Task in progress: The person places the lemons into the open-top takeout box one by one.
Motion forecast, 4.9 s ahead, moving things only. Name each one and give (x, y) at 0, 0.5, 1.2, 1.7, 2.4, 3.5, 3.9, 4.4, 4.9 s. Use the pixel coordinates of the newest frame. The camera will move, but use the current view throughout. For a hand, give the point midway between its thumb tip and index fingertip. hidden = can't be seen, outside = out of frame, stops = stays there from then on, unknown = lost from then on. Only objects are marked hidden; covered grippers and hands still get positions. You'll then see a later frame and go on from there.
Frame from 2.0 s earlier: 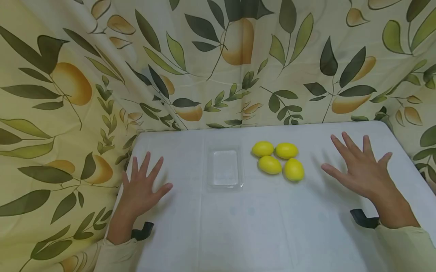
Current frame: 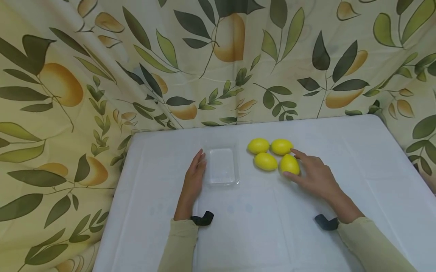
yellow lemon: (290, 165) (289, 166) (290, 167) (282, 158) (247, 145) (216, 147) (215, 150) stops
right hand: (295, 161) (292, 164) (293, 166) (286, 157) (249, 145) (218, 147) (218, 149) stops

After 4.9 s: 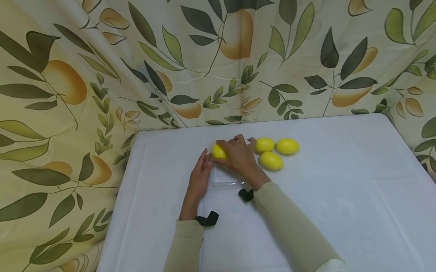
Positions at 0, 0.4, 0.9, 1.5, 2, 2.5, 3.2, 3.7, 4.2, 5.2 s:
yellow lemon: (287, 147) (287, 147) (287, 147) (287, 147) (287, 147) (287, 147) (286, 146) (287, 147) (291, 145) (274, 137)
right hand: (222, 150) (223, 149) (234, 141) (280, 128) (298, 132) (295, 139) (293, 142) (294, 143) (298, 141) (281, 133)

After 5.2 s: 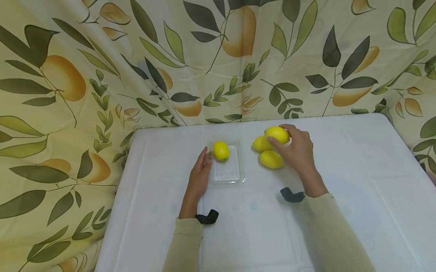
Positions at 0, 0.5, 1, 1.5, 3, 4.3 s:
yellow lemon: (277, 135) (259, 135) (241, 140) (231, 143) (233, 149) (230, 152)
right hand: (282, 132) (265, 132) (246, 138) (236, 140) (237, 145) (235, 149)

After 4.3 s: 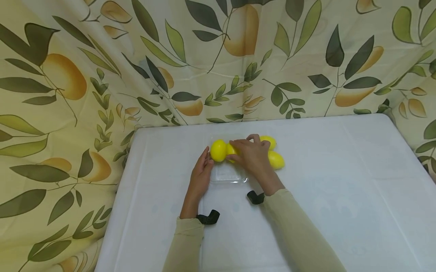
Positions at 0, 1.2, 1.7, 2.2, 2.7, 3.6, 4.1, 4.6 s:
yellow lemon: (275, 159) (275, 159) (275, 159) (273, 161) (274, 161) (263, 159) (246, 160) (236, 162)
right hand: (236, 149) (270, 143) (278, 152) (278, 158) (279, 159) (266, 155) (250, 158) (240, 160)

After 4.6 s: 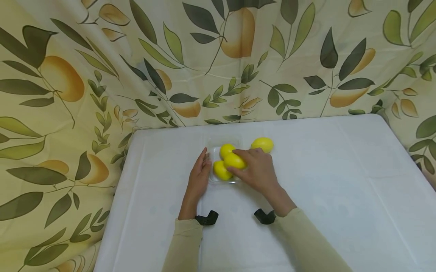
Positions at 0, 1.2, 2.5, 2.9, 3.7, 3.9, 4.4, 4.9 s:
right hand: (238, 160) (237, 161) (239, 163) (240, 161) (262, 141) (265, 139) (266, 142) (266, 145)

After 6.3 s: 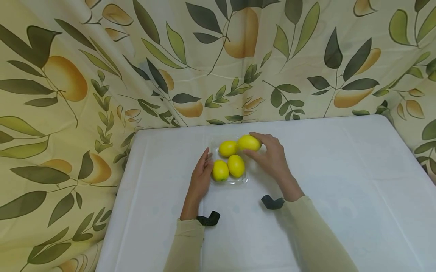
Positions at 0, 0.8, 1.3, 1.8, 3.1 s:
yellow lemon: (249, 144) (227, 150) (220, 151) (218, 151) (217, 154)
right hand: (254, 142) (232, 149) (228, 151) (223, 150) (223, 153)

